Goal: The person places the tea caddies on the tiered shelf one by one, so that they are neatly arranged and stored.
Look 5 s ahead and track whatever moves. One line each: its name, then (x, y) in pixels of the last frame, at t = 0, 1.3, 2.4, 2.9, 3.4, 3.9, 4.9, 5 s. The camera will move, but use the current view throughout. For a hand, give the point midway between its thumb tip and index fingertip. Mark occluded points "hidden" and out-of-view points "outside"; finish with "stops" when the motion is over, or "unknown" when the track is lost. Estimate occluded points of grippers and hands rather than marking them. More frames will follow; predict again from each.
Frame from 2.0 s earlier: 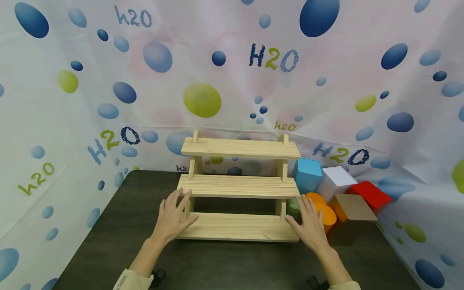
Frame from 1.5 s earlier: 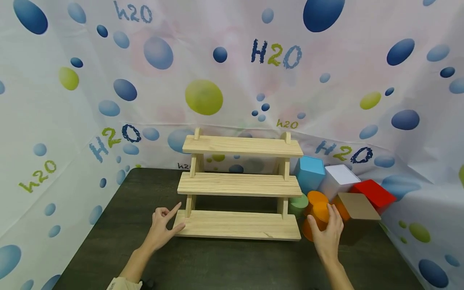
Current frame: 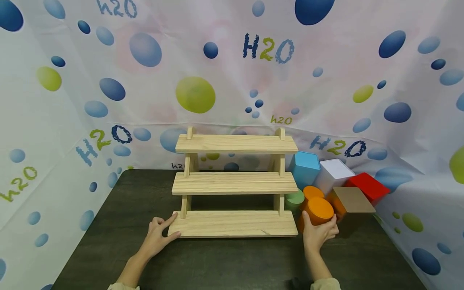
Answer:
tall orange cylindrical tea caddy: (316, 216) (312, 207) (246, 209) (232, 210) (231, 210) (227, 210) (208, 210) (205, 210)
right hand: (321, 213) (317, 205) (249, 204) (234, 204) (235, 209) (231, 209) (212, 208) (209, 208)

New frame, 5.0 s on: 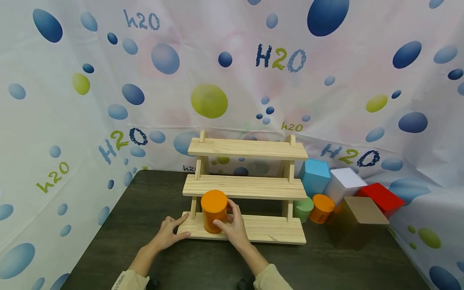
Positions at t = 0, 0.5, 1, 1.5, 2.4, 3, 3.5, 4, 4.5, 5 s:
right hand: (218, 210) (213, 209) (212, 209) (212, 210) (224, 209) (244, 211) (270, 212) (293, 213) (308, 211) (310, 210)

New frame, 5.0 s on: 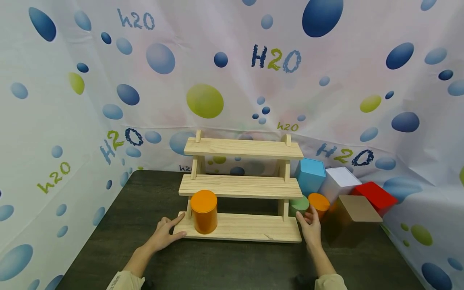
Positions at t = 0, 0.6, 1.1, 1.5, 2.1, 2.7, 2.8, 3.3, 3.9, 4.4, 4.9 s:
green cylindrical tea caddy: (299, 206) (298, 206) (299, 210) (300, 210) (300, 210) (302, 211) (303, 211) (307, 216) (309, 219) stops
right hand: (306, 209) (302, 208) (309, 214) (305, 210) (305, 211) (308, 212) (308, 212) (313, 218) (313, 219) (312, 219) (315, 216)

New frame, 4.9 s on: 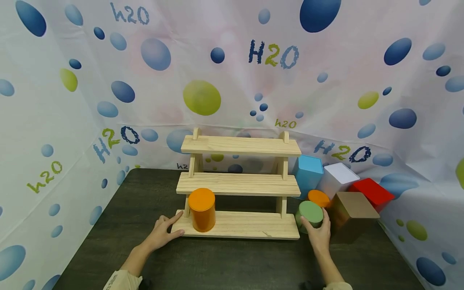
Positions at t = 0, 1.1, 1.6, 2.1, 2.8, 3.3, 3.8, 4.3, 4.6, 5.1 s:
green cylindrical tea caddy: (309, 216) (293, 213) (271, 216) (263, 216) (252, 215) (246, 216) (239, 216) stops
right hand: (313, 213) (299, 210) (275, 213) (267, 211) (255, 211) (247, 211) (240, 212) stops

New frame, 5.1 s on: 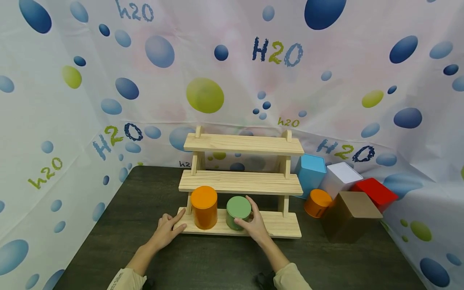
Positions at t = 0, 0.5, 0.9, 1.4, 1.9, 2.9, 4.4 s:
right hand: (240, 208) (241, 208) (240, 208) (240, 208) (256, 206) (303, 207) (309, 209)

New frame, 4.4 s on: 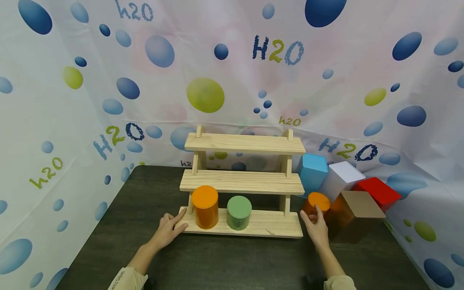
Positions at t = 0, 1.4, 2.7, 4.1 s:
short orange cylindrical tea caddy: (317, 205) (312, 209) (312, 210) (304, 213)

